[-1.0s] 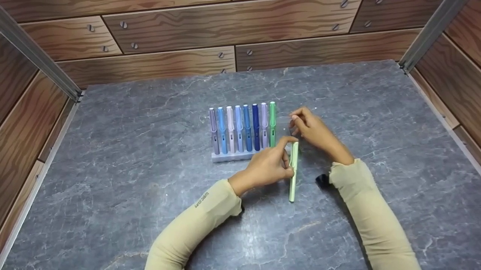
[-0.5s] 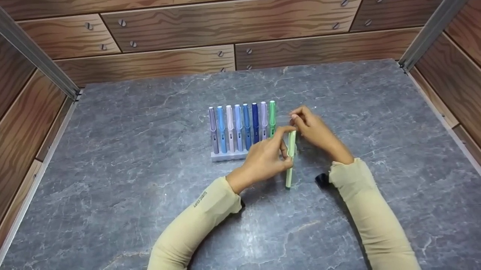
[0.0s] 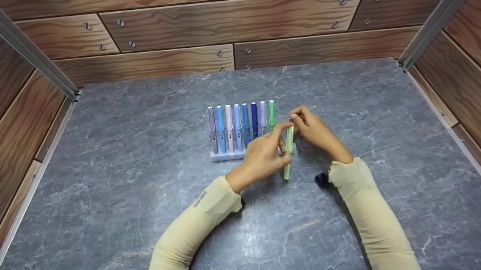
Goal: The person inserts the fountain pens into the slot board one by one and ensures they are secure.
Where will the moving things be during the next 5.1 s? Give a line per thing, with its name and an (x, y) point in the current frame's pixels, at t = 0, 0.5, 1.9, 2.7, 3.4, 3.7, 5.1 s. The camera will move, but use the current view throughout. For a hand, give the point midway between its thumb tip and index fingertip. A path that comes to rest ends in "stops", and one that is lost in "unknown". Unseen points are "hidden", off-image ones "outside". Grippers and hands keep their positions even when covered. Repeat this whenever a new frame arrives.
light green fountain pen: (288, 152) (283, 140) (283, 128) stops
left hand: (294, 143) (288, 132) (287, 124) (287, 122) (286, 121) (284, 123) (287, 117)

